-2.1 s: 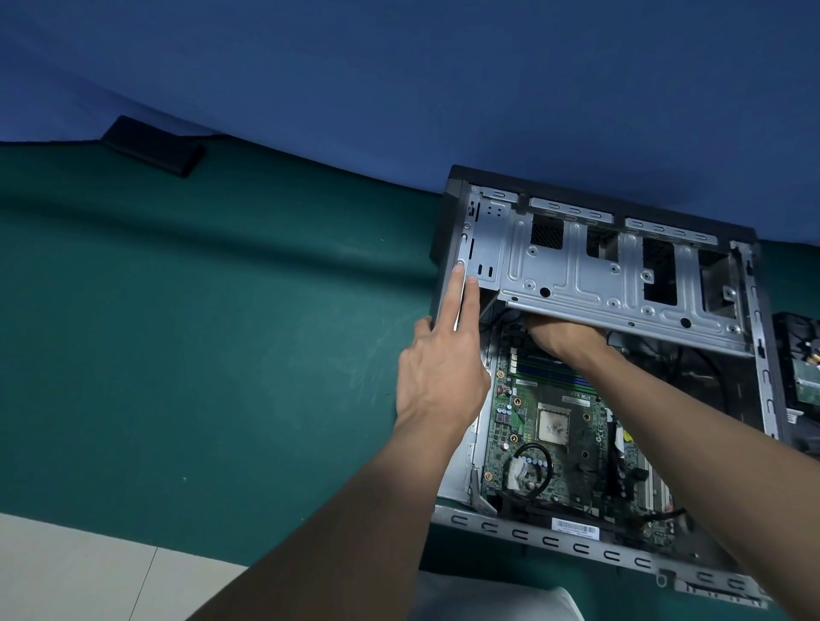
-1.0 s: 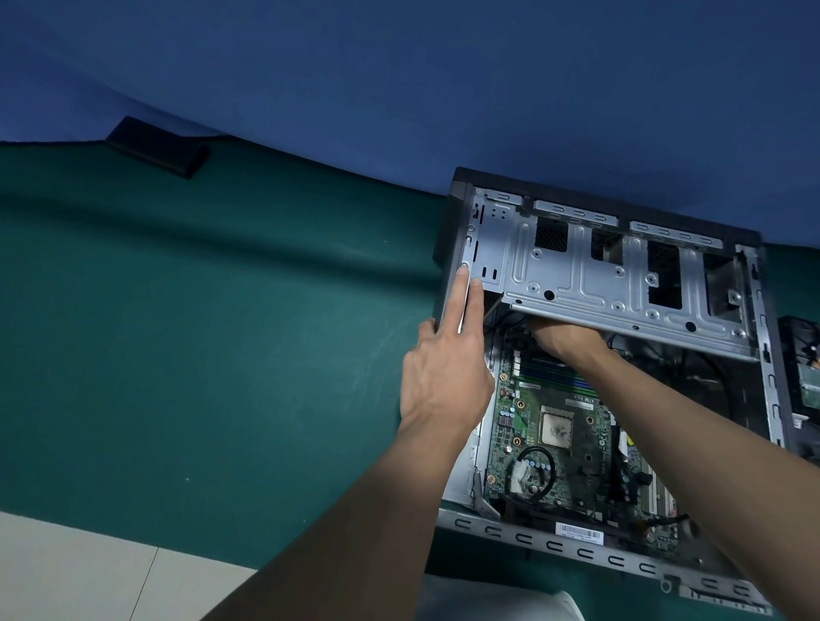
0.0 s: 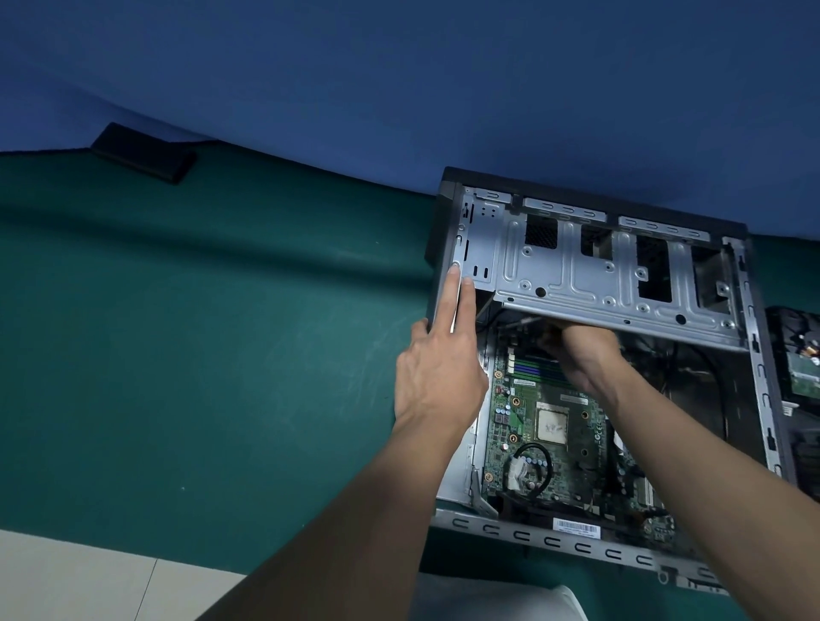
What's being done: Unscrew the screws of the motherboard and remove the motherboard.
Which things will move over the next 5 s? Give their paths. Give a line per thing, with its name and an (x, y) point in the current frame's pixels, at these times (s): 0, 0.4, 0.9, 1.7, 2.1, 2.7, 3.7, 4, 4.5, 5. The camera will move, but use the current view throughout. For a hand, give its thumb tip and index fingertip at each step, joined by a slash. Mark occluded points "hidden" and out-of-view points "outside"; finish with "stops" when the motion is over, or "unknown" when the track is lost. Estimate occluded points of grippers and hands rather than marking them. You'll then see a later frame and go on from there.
silver precision screwdriver: hidden hidden hidden hidden hidden hidden (520, 367) (777, 391) (702, 427) (736, 417)
left hand: (464, 356)/(463, 274) (463, 353)/(465, 272) (468, 353)/(465, 273) (466, 354)/(465, 274) (466, 352)/(464, 273) (470, 350)/(465, 273) (476, 345)/(466, 271) (600, 339)/(601, 274) (631, 354)/(640, 295) (619, 356)/(640, 296)
right hand: (543, 319)/(542, 309) (513, 334)/(515, 350) (499, 335)/(496, 337) (506, 358)/(507, 366) (501, 344)/(493, 359) (488, 328)/(481, 350) (533, 369)/(526, 368) (762, 367)/(754, 372) (715, 434)/(705, 437) (723, 452)/(725, 454)

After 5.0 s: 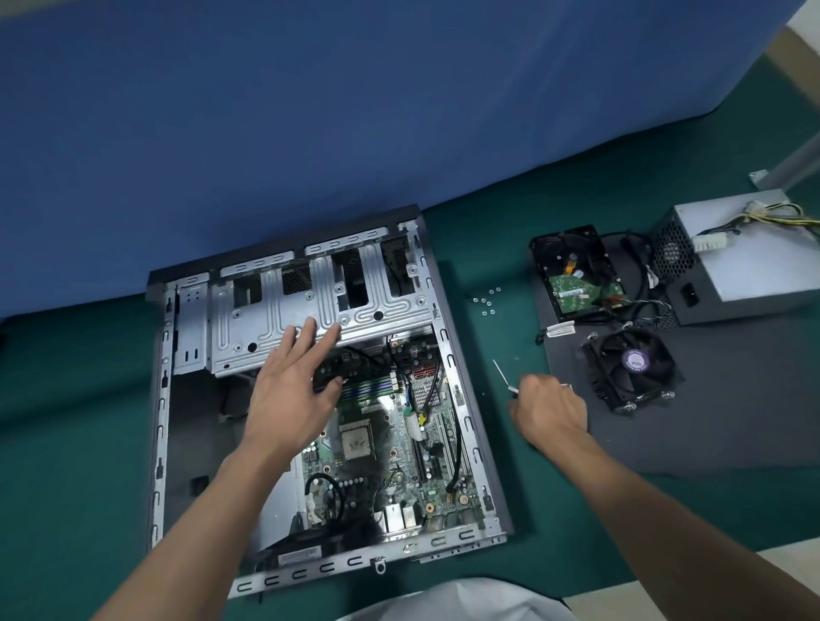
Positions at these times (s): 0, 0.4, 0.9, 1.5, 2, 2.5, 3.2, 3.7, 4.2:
silver precision screwdriver: (468, 376) (439, 369) (382, 355) (396, 344) hidden hidden hidden hidden hidden
yellow-handled screwdriver: (515, 391) (493, 350) hidden hidden hidden hidden hidden hidden hidden
left hand: (340, 371)/(332, 314) (291, 387)/(276, 330) (228, 418)/(215, 355) (213, 415)/(213, 352) (221, 411)/(216, 352) (213, 418)/(215, 354) stops
right hand: (518, 396)/(527, 395) (498, 352)/(506, 354) (364, 322)/(364, 347) (390, 344)/(398, 358) (413, 346)/(411, 369) (409, 347)/(412, 369) (392, 338)/(413, 330) (398, 337)/(414, 335) (395, 337)/(407, 330)

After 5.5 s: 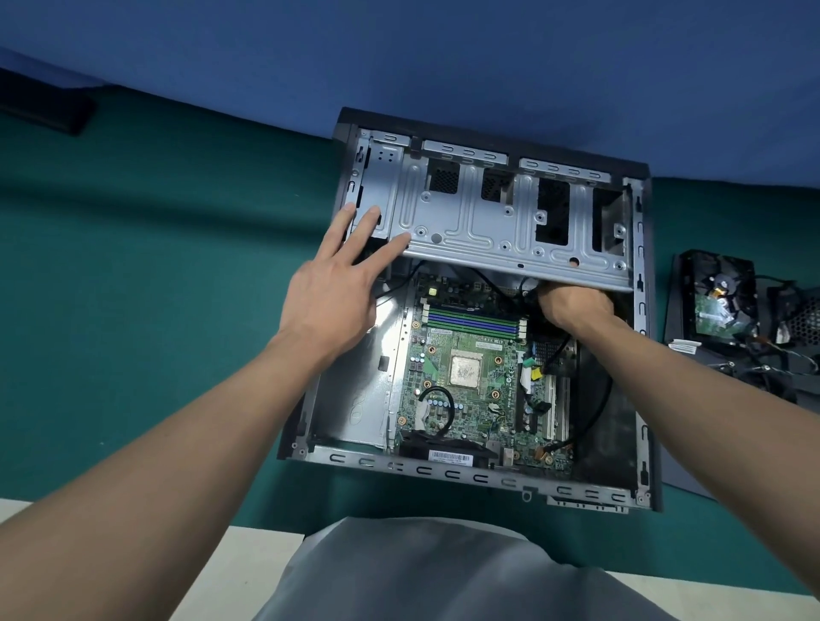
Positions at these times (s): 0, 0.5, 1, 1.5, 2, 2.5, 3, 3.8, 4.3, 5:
silver precision screwdriver: hidden hidden hidden hidden hidden hidden hidden (567, 334) (579, 334) (746, 416)
left hand: (363, 289)/(400, 226) (362, 288)/(399, 226) (363, 287)/(400, 226) (364, 289)/(400, 227) (364, 289)/(399, 228) (365, 288)/(399, 227) (364, 289)/(400, 226) (363, 287)/(398, 223) (481, 317)/(470, 287) (727, 352)/(723, 315)
right hand: (548, 285)/(550, 293) (545, 274)/(552, 298) (548, 279)/(553, 292) (548, 280)/(552, 290) (553, 286)/(557, 296) (556, 293)/(562, 312) (561, 302)/(566, 327) (546, 325)/(549, 328) (581, 339)/(579, 331) (750, 373)/(757, 388)

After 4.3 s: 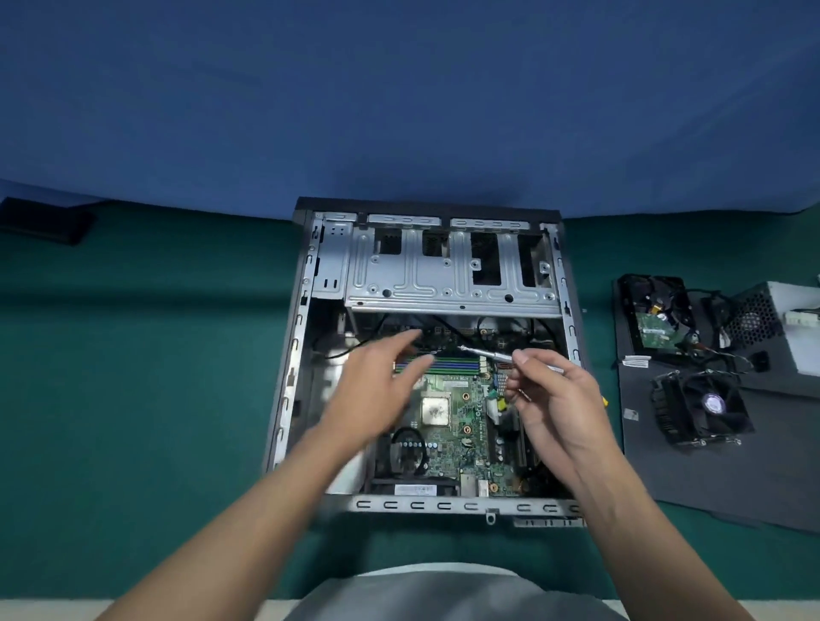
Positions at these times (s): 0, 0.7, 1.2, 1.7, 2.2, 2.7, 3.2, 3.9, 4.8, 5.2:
silver precision screwdriver: (510, 359) (676, 415) (613, 429) (627, 415) (475, 347) (410, 344) (397, 349) (388, 350) hidden hidden
left hand: (427, 355)/(419, 331) (637, 358)/(629, 327) (641, 403)/(612, 358) (602, 409)/(585, 353) (343, 380)/(318, 320) (322, 372)/(283, 313) stops
right hand: (511, 363)/(511, 356) (673, 375)/(678, 388) (606, 399)/(586, 392) (615, 384)/(601, 382) (475, 304)/(459, 346) (395, 347)/(397, 348) (389, 349)/(392, 352) (389, 350)/(395, 360) (390, 349)/(392, 361) (381, 344)/(394, 361)

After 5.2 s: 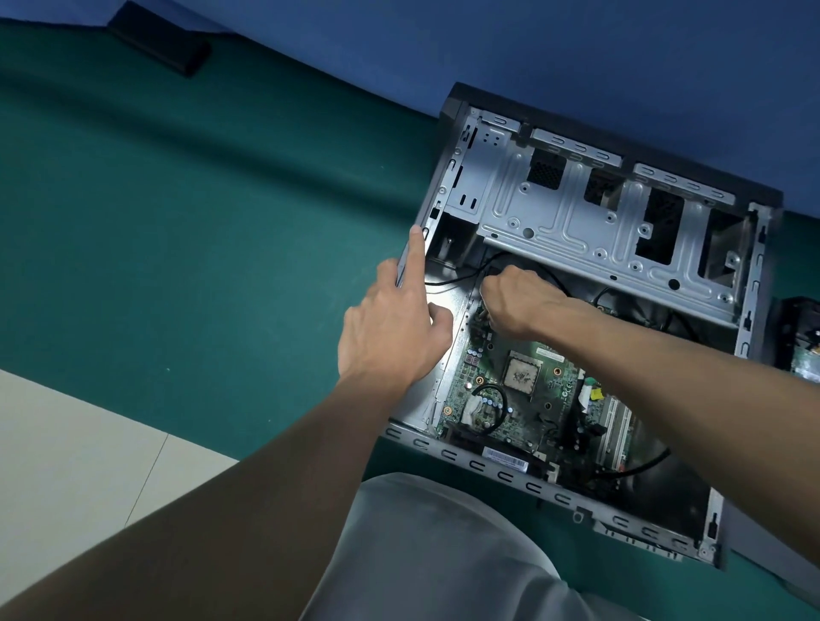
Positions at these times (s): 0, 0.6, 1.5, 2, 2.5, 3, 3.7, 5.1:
right hand: (495, 288)/(506, 312) (509, 302)/(507, 304) (512, 303)/(506, 304) (506, 302)/(506, 301) (494, 291)/(507, 300) (485, 279)/(511, 297) (484, 293)/(492, 301) (493, 288)/(500, 294)

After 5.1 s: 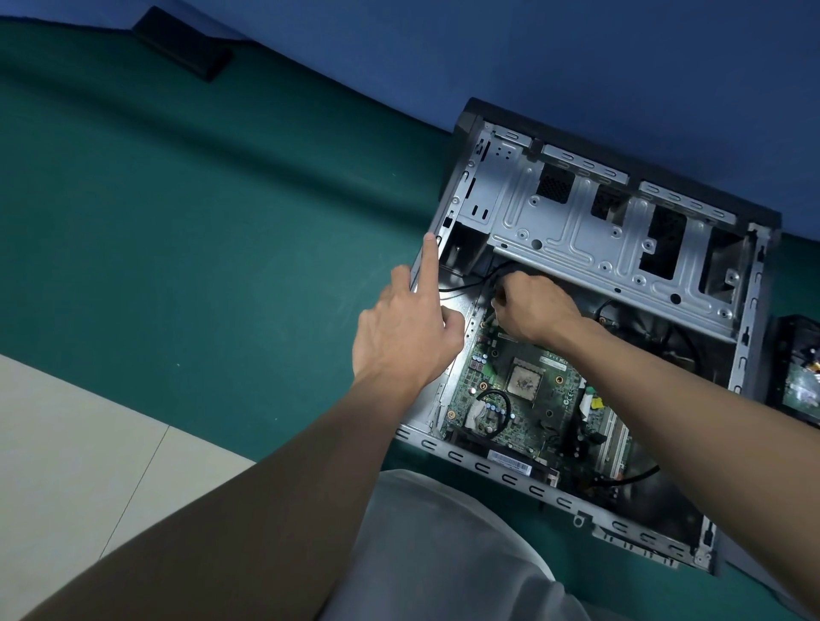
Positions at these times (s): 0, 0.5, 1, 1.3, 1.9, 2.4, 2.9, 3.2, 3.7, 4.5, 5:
silver precision screwdriver: hidden (533, 297) (503, 309) (562, 318) (479, 314) (793, 370) outside outside outside (621, 362) (620, 363)
left hand: (444, 305)/(419, 229) (444, 303)/(419, 228) (444, 301)/(420, 227) (442, 303)/(419, 227) (444, 303)/(421, 228) (568, 321)/(589, 242) (624, 354)/(651, 278) (618, 360)/(651, 280) (514, 316)/(553, 245) (450, 292)/(438, 219) (452, 293)/(441, 220)
right hand: (500, 296)/(507, 302) (503, 297)/(515, 307) (504, 307)/(502, 307) (500, 314)/(501, 324) (505, 327)/(499, 330) (762, 351)/(758, 349) (699, 454)/(683, 450) (680, 450)/(672, 449) outside (637, 354)/(634, 361) (636, 361)/(636, 369)

